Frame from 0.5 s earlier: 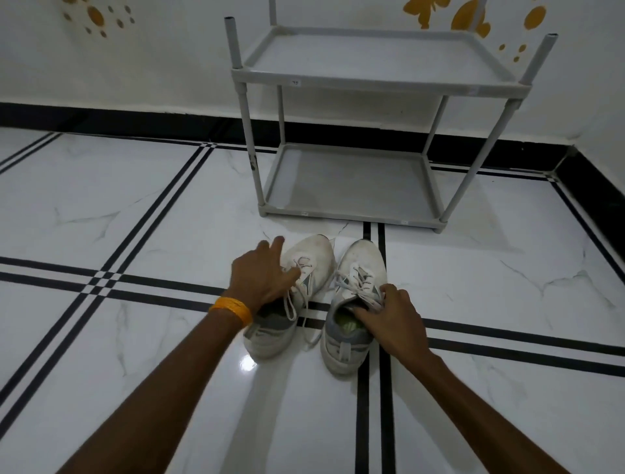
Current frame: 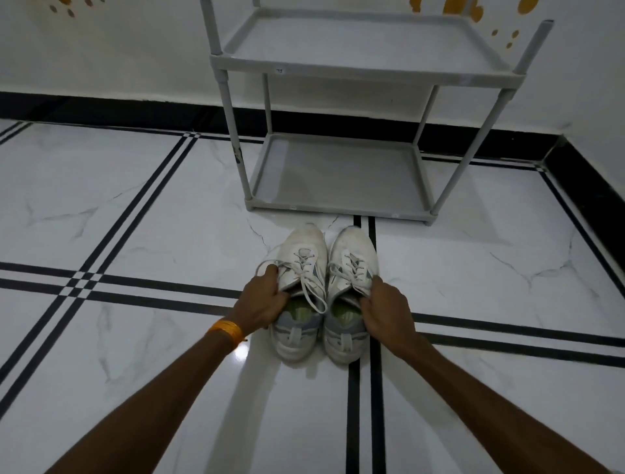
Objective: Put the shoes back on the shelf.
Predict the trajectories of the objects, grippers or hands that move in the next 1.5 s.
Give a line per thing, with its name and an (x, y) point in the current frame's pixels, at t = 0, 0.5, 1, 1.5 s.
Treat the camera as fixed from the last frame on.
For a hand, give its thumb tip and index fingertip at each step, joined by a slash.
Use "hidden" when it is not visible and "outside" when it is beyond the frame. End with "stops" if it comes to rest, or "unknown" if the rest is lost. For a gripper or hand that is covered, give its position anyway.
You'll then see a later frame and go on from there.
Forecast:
white lace-up sneaker: (300, 286) (333, 184) outside outside
white lace-up sneaker: (350, 287) (403, 192) outside outside
left hand: (287, 289)/(281, 275) (314, 198)/(303, 174) outside outside
right hand: (363, 295)/(368, 290) (429, 211)/(425, 189) outside outside

